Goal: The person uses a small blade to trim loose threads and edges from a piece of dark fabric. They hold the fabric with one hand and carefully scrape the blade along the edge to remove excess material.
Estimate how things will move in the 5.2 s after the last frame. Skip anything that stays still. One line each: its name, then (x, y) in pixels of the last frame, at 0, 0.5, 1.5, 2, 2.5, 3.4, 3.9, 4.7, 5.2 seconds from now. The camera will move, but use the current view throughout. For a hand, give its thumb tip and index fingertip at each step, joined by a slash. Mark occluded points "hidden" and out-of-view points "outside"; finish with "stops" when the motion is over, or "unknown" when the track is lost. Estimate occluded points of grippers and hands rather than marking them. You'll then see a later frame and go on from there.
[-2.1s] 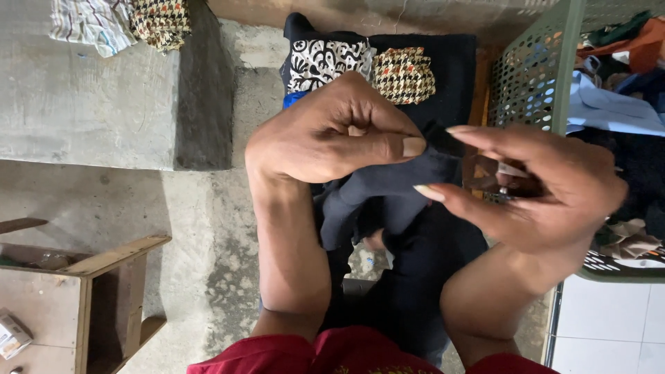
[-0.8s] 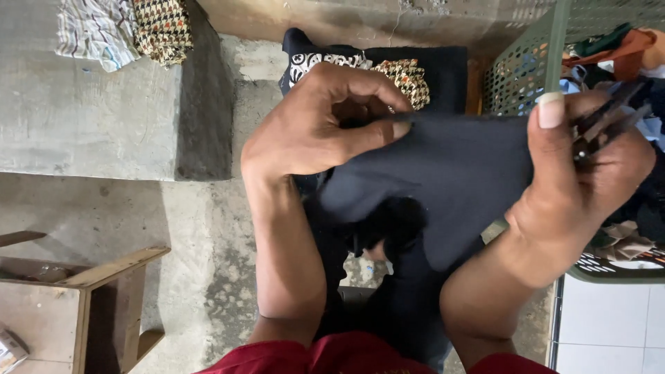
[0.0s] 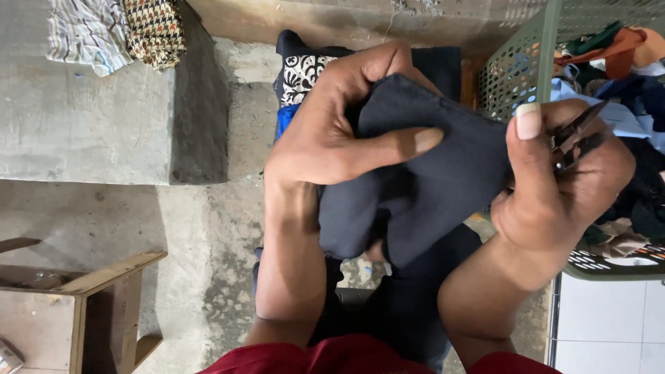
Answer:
dark navy fabric piece: (414, 175) (395, 160) (392, 165) (390, 169) (387, 175) (387, 171) (377, 181) (380, 179) (382, 174)
dark metal thread snips: (574, 135) (537, 124) (513, 144) (508, 142) (504, 142) (520, 160) (489, 172) (516, 153) (547, 125)
left hand: (437, 135)/(406, 119) (457, 128)/(378, 96) (458, 132)/(399, 99) (459, 138)/(404, 104) (457, 150)/(410, 104) (453, 147)/(411, 104) (444, 158)/(428, 106) (441, 154)/(421, 103) (444, 157)/(402, 102)
right hand: (525, 114)/(516, 139) (518, 135)/(511, 96) (481, 130)/(495, 113) (476, 127)/(489, 110) (474, 127)/(489, 112) (462, 155)/(501, 117) (445, 141)/(452, 122) (474, 114)/(478, 121) (486, 96)/(501, 113)

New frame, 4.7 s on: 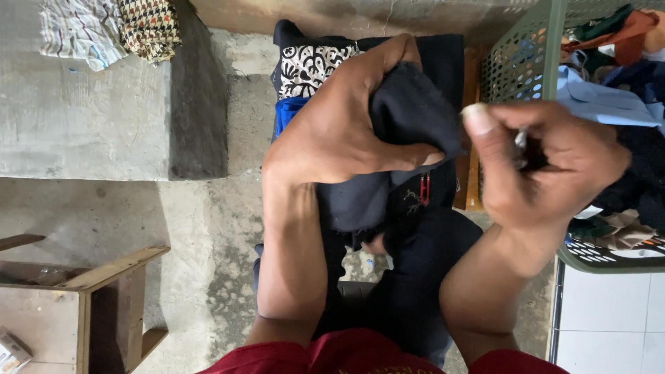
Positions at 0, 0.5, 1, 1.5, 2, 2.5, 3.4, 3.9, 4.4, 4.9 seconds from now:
dark metal thread snips: (522, 148) (555, 118) (515, 142) (534, 134) (544, 131) (592, 131) (536, 111) (506, 100) (499, 132) (517, 139)
left hand: (442, 150)/(421, 95) (445, 153)/(400, 95) (448, 154)/(414, 97) (447, 153)/(406, 97) (446, 157)/(413, 99) (438, 152)/(395, 96) (448, 145)/(393, 91) (447, 145)/(389, 87) (445, 149)/(396, 88) (446, 152)/(406, 108)
right hand: (477, 107)/(482, 114) (490, 87)/(506, 105) (467, 115)/(472, 128) (495, 120)/(479, 105) (496, 99)/(492, 120) (552, 103)/(543, 118) (464, 132)/(446, 115) (520, 113)/(490, 75) (477, 125)/(482, 92) (465, 123)/(468, 137)

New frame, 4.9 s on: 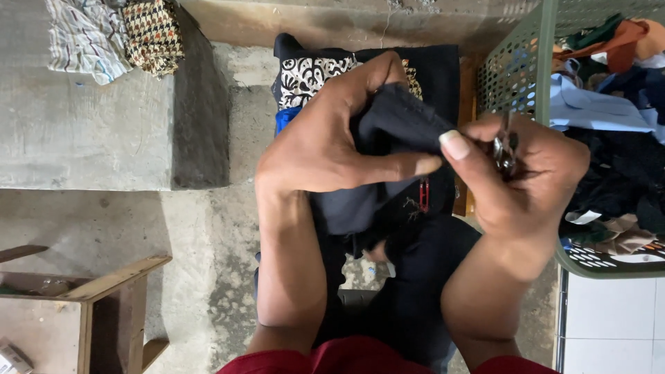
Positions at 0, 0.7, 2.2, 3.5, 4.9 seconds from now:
dark navy fabric piece: (372, 187) (374, 173) (367, 182) (393, 179) (374, 184)
dark metal thread snips: (505, 148) (523, 178) (515, 148) (525, 124) (539, 142)
left hand: (435, 161)/(396, 120) (429, 140)/(365, 119) (427, 160)/(375, 129) (413, 129)/(386, 153) (405, 136)/(396, 158)
right hand: (455, 133)/(458, 146) (456, 148)/(472, 129) (472, 138)/(493, 113) (487, 103)/(487, 129) (496, 129)/(481, 131)

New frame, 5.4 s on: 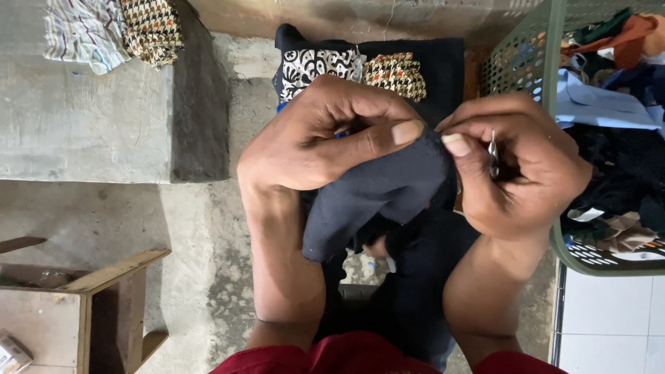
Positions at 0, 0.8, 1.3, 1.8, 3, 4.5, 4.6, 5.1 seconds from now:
dark navy fabric piece: (380, 182) (377, 175) (372, 175) (370, 176) (371, 176) (367, 175) (367, 175) (362, 173)
dark metal thread snips: (494, 156) (461, 164) (480, 158) (486, 149) (462, 157) (465, 154) (461, 149) (525, 129)
left hand: (416, 130)/(419, 152) (416, 126)/(361, 152) (413, 125)/(346, 145) (408, 128)/(380, 159) (411, 122)/(342, 140) (409, 120)/(345, 143) (408, 120)/(346, 145) (393, 115)/(328, 138)
right hand: (451, 128)/(460, 135) (440, 119)/(443, 115) (432, 126)/(448, 123) (442, 121)/(448, 130) (428, 116)/(432, 122) (415, 124)/(427, 122) (416, 123)/(426, 123) (481, 109)/(485, 114)

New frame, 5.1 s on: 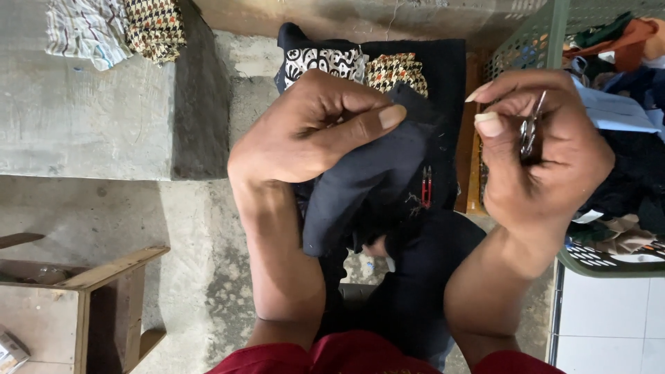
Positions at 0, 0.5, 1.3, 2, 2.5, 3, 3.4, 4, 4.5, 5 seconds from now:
dark navy fabric piece: (368, 170) (363, 177) (360, 174) (354, 187) (348, 196) (349, 196) (350, 192) (345, 195) (343, 197) (343, 191)
dark metal thread snips: (530, 129) (517, 139) (522, 128) (506, 154) (502, 158) (499, 155) (501, 174) (485, 187) (481, 179) (483, 168)
left hand: (400, 113)/(334, 135) (405, 116)/(411, 127) (401, 112)/(404, 119) (406, 141)/(414, 145) (396, 145)/(419, 141) (391, 142)/(413, 137) (393, 134)/(407, 143) (398, 140)/(409, 153) (411, 164)/(416, 155) (407, 140)/(406, 144)
right hand: (486, 109)/(490, 113) (475, 126)/(467, 122) (465, 125)/(504, 61) (487, 134)/(473, 113) (476, 151)/(474, 130) (469, 142)/(477, 137) (450, 192)/(483, 145) (423, 167)/(440, 155) (426, 170)/(439, 159) (423, 163)/(442, 152)

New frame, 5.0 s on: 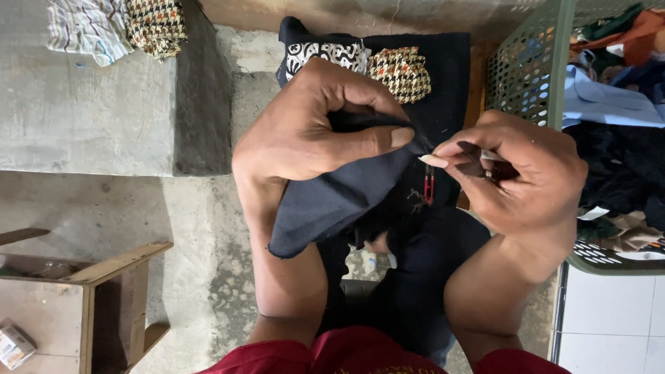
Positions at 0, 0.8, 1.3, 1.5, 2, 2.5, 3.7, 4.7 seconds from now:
dark navy fabric piece: (343, 187) (339, 184) (354, 183) (362, 173) (375, 170) (375, 178) (367, 181) (367, 180)
dark metal thread snips: (486, 164) (559, 136) (478, 144) (511, 132) (507, 142) (489, 157) (487, 151) (480, 149)
left hand: (409, 134)/(407, 139) (396, 120)/(400, 129) (398, 122)/(404, 128) (385, 117)/(380, 132) (400, 119)/(391, 137) (402, 130)/(404, 140) (404, 139)/(408, 146) (409, 142)/(409, 153)
right hand: (425, 159)/(444, 147) (503, 118)/(508, 128) (421, 147)/(440, 94) (452, 130)/(475, 101) (447, 135)/(471, 121) (428, 151)/(444, 136) (436, 137)/(445, 132) (433, 136)/(443, 130)

